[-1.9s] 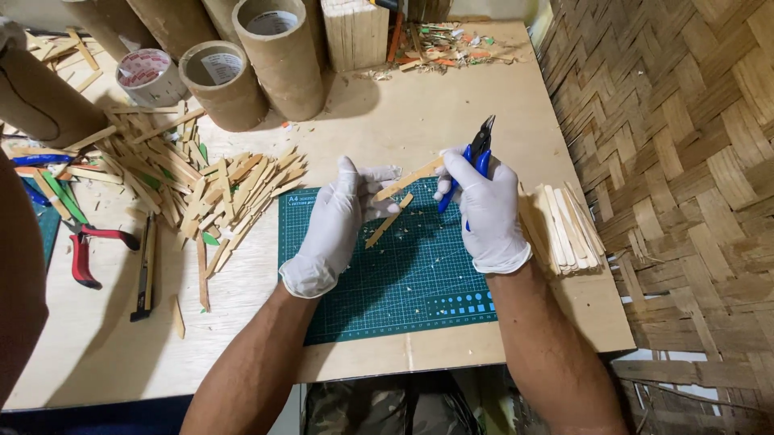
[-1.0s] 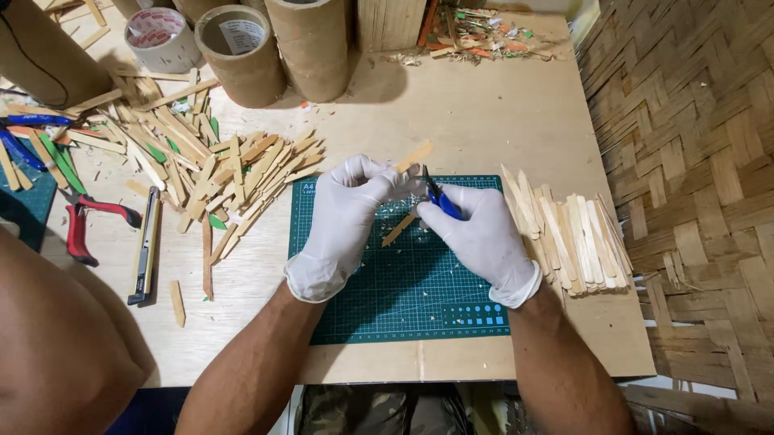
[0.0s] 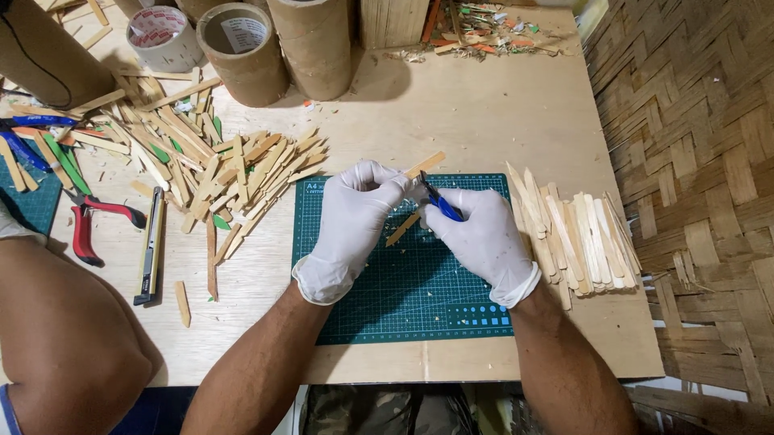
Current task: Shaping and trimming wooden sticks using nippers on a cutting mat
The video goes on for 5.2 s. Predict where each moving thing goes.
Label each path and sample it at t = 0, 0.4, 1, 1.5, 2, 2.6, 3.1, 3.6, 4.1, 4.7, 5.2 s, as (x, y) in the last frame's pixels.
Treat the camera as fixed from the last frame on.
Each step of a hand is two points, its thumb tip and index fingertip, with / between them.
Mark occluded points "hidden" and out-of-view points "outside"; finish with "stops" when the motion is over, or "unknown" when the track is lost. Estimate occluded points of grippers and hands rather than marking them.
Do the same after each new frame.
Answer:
blue-handled nippers: (444, 205) (443, 203) (443, 203) (441, 203) (441, 205) (441, 204) (441, 204) (471, 175) (503, 164) (447, 201) (450, 204)
long pointed wooden stick: (403, 176) (402, 174) (401, 173) (401, 173) (404, 176) (405, 174) (403, 173) (403, 174) (424, 167) (385, 166) (392, 169)
left hand: (410, 183)/(409, 184) (413, 183)/(414, 183) (412, 183)/(413, 182) (412, 183)/(413, 181) (415, 183)/(414, 181) (416, 183)/(415, 183) (415, 181)/(412, 181) (415, 181)/(415, 182) (427, 185)/(418, 156) (406, 159)/(410, 159) (413, 167)/(413, 163)
right hand: (428, 207)/(422, 210) (428, 206)/(420, 205) (420, 203)/(422, 226) (421, 204)/(419, 215) (426, 205)/(425, 214) (427, 201)/(426, 216) (426, 195)/(430, 221) (443, 173)/(441, 177) (469, 156)/(469, 156) (422, 193)/(423, 196) (428, 206)/(427, 204)

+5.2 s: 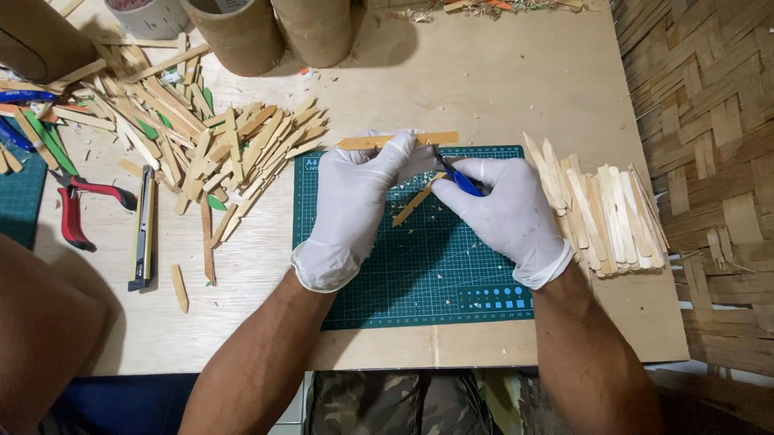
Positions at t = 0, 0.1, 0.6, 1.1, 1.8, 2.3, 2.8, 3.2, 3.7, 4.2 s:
blue-handled nippers: (462, 180) (462, 181) (464, 182) (463, 182) (463, 182) (463, 183) (468, 170) (489, 142) (454, 160) (514, 136)
long pointed wooden stick: (398, 141) (399, 143) (401, 146) (400, 146) (402, 147) (402, 149) (384, 133) (404, 146) (385, 116) (472, 138)
left hand: (421, 139)/(421, 135) (425, 139)/(424, 135) (433, 142)/(427, 136) (432, 146)/(431, 146) (430, 146)/(431, 148) (430, 147)/(436, 152) (415, 128)/(412, 126) (436, 149)/(434, 138) (409, 129)/(405, 109) (448, 173)/(450, 156)
right hand: (437, 183)/(436, 181) (438, 182)/(437, 180) (437, 183)/(438, 182) (436, 184)/(439, 191) (442, 183)/(446, 201) (438, 179)/(450, 206) (436, 177)/(443, 189) (452, 147)/(455, 142) (422, 162)/(428, 169) (471, 140)/(483, 145)

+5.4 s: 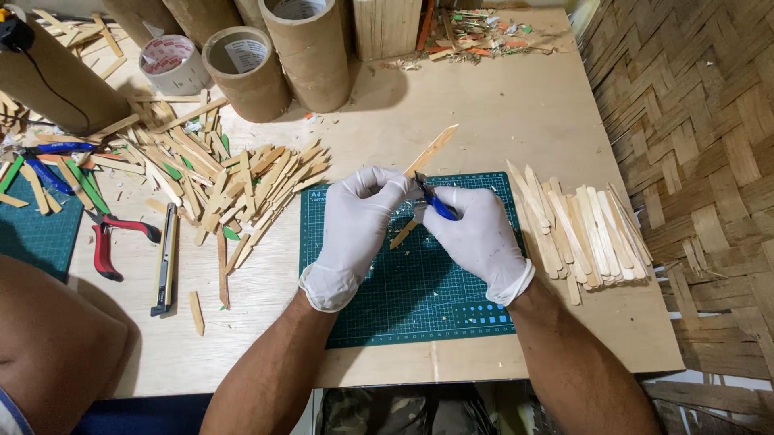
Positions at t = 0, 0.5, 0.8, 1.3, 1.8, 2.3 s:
blue-handled nippers: (439, 204) (437, 205) (437, 206) (437, 207) (436, 206) (465, 175)
right hand: (427, 206)/(421, 202) (426, 206)/(420, 200) (421, 208)/(419, 200) (424, 207)/(421, 208) (423, 202)/(433, 230) (428, 185)/(430, 179)

